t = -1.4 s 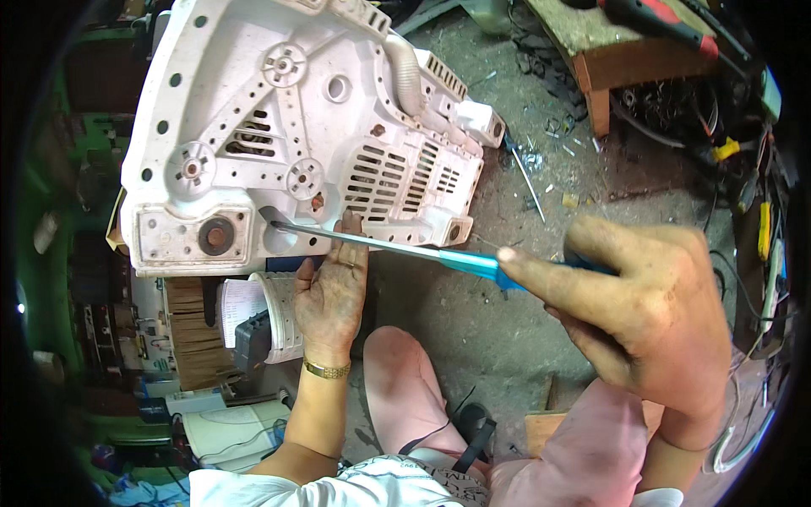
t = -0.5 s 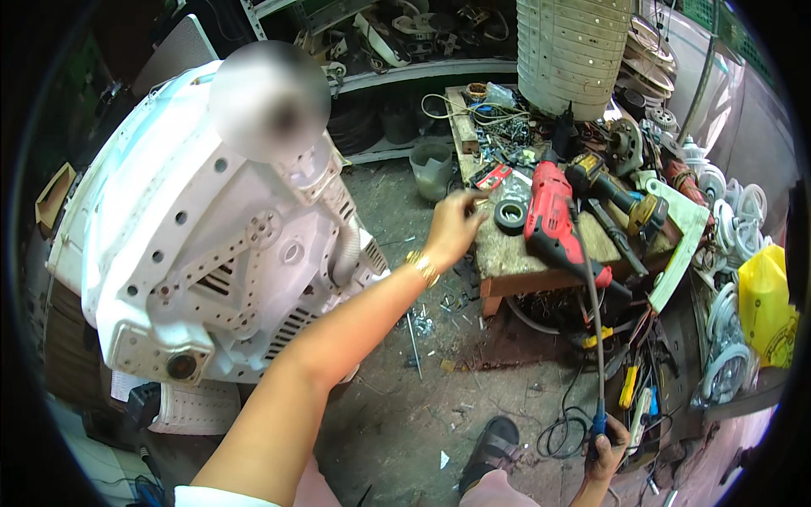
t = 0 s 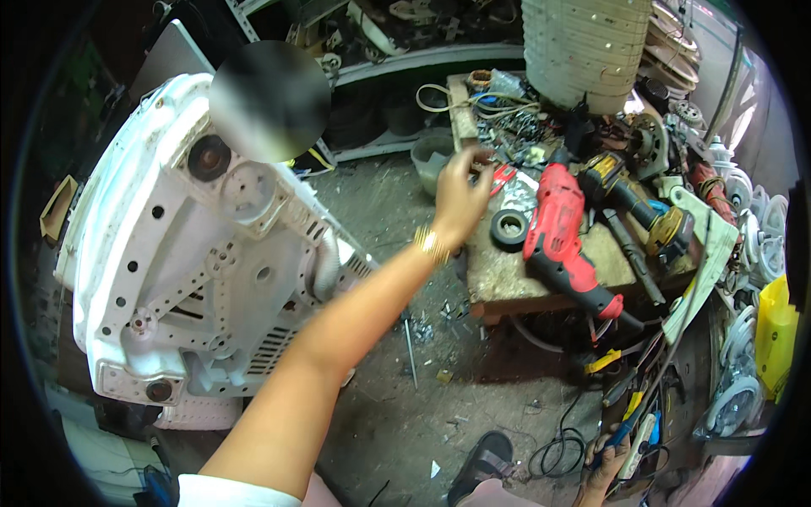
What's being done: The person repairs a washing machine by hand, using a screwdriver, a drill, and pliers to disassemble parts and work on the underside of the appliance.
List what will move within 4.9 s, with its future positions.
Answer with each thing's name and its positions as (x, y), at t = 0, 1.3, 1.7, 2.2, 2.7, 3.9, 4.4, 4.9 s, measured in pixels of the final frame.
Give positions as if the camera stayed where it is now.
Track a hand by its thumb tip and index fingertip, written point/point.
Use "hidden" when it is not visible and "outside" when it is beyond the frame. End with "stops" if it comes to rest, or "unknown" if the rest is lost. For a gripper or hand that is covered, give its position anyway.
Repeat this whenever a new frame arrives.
long screwdriver with translucent blue handle: (653, 387) (389, 468) (430, 472) (380, 464) (367, 441) (352, 412) (339, 412) (338, 411)
left hand: (489, 170)/(487, 156) (368, 467)/(373, 454) (298, 370)/(279, 361) (295, 372)/(276, 361) (281, 376)/(272, 360) (283, 374)/(269, 361) (284, 378)/(274, 365) (291, 388)/(291, 385)
right hand: (609, 448)/(617, 423) outside outside/(490, 505) outside/(435, 491) (403, 482)/(400, 461) (358, 440)/(361, 419) (350, 438)/(339, 429) (350, 433)/(346, 411)

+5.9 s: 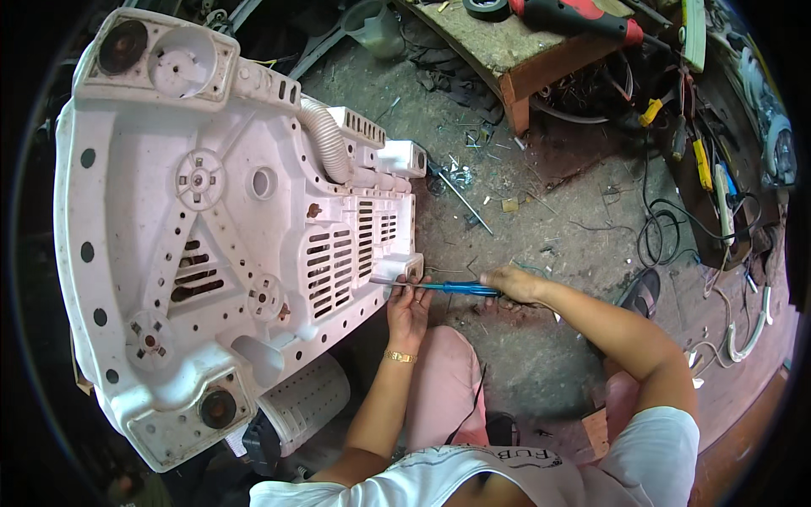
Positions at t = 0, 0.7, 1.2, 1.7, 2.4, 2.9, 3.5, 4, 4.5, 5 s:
long screwdriver with translucent blue handle: (437, 286) (427, 292) (433, 287) (441, 284) (444, 280) (448, 289) (450, 300) (450, 302) (451, 295) (447, 291)
screwdriver with dark blue-black handle: (456, 193) (456, 193) (456, 193) (456, 193) (456, 193) (456, 193) (536, 151) (620, 100) hidden hidden
left hand: (411, 284)/(407, 275) (403, 281)/(412, 282) (401, 282)/(405, 274) (397, 280)/(404, 270) (405, 275)/(414, 273) (403, 284)/(414, 282) (395, 290)/(405, 291) (390, 286)/(406, 289) (388, 285)/(403, 278) (392, 282)/(398, 282)
right hand: (476, 284)/(478, 290) (466, 297)/(468, 281) (461, 299)/(476, 306) (481, 296)/(482, 268) (467, 211)/(475, 200) (504, 222)/(514, 204) (583, 193)/(588, 189) (628, 116)/(643, 96) (644, 400)/(650, 379) (593, 266)/(595, 249)

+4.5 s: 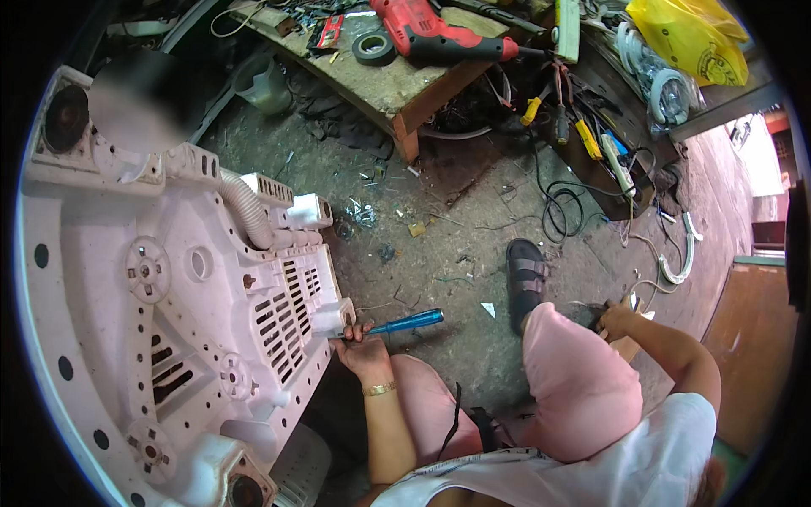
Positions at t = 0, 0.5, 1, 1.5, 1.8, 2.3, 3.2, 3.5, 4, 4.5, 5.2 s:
long screwdriver with translucent blue handle: (389, 327) (385, 324) (388, 339) (385, 342) (380, 335) (366, 331) (385, 303) (463, 271) (341, 461) (355, 457) (456, 348)
left hand: (328, 336)/(340, 324) (331, 332)/(338, 330) (345, 345)/(353, 337) (337, 345)/(338, 337) (335, 344)/(338, 332) (339, 344)/(344, 338) (385, 359)/(354, 357) (413, 358)/(406, 338) (362, 490)/(367, 488) (370, 481)/(373, 477) (427, 396)/(427, 378)
right hand: (604, 350)/(601, 332) (510, 258)/(507, 244) (414, 342)/(400, 316) (382, 344)/(383, 334) (377, 342)/(376, 340) (367, 327)/(362, 319) (379, 313)/(375, 315) (460, 285)/(445, 288) (462, 240)/(448, 236) (456, 254)/(446, 249) (478, 287)/(457, 275)

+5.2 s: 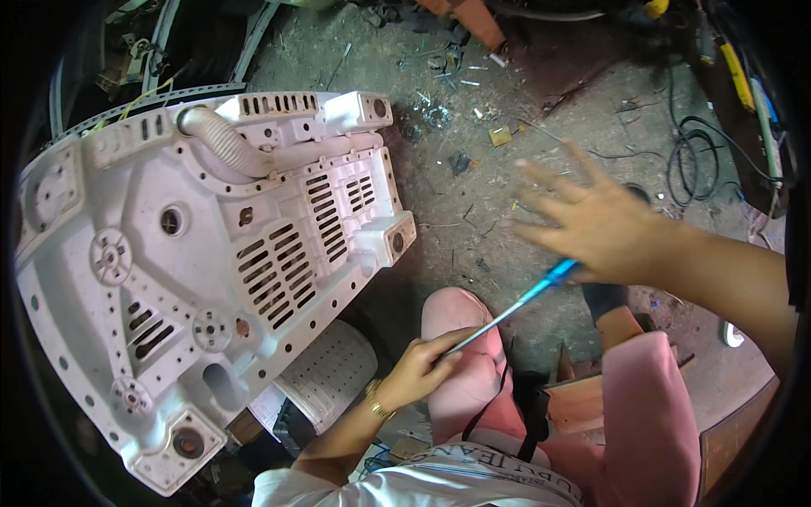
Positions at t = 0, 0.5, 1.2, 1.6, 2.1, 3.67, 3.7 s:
long screwdriver with translucent blue handle: (513, 308) (513, 212) (480, 244) (416, 253) (480, 229) (713, 306) (714, 308)
left hand: (456, 359)/(467, 336) (456, 317)/(460, 300) (421, 280)/(422, 258) (412, 292)/(421, 274) (404, 284)/(413, 263) unknown
right hand: (550, 252)/(522, 227) (596, 193)/(578, 178) (535, 251)/(518, 235) (458, 277)/(446, 255) (520, 245)/(500, 226) (691, 354)/(694, 347) (691, 353)/(693, 346)

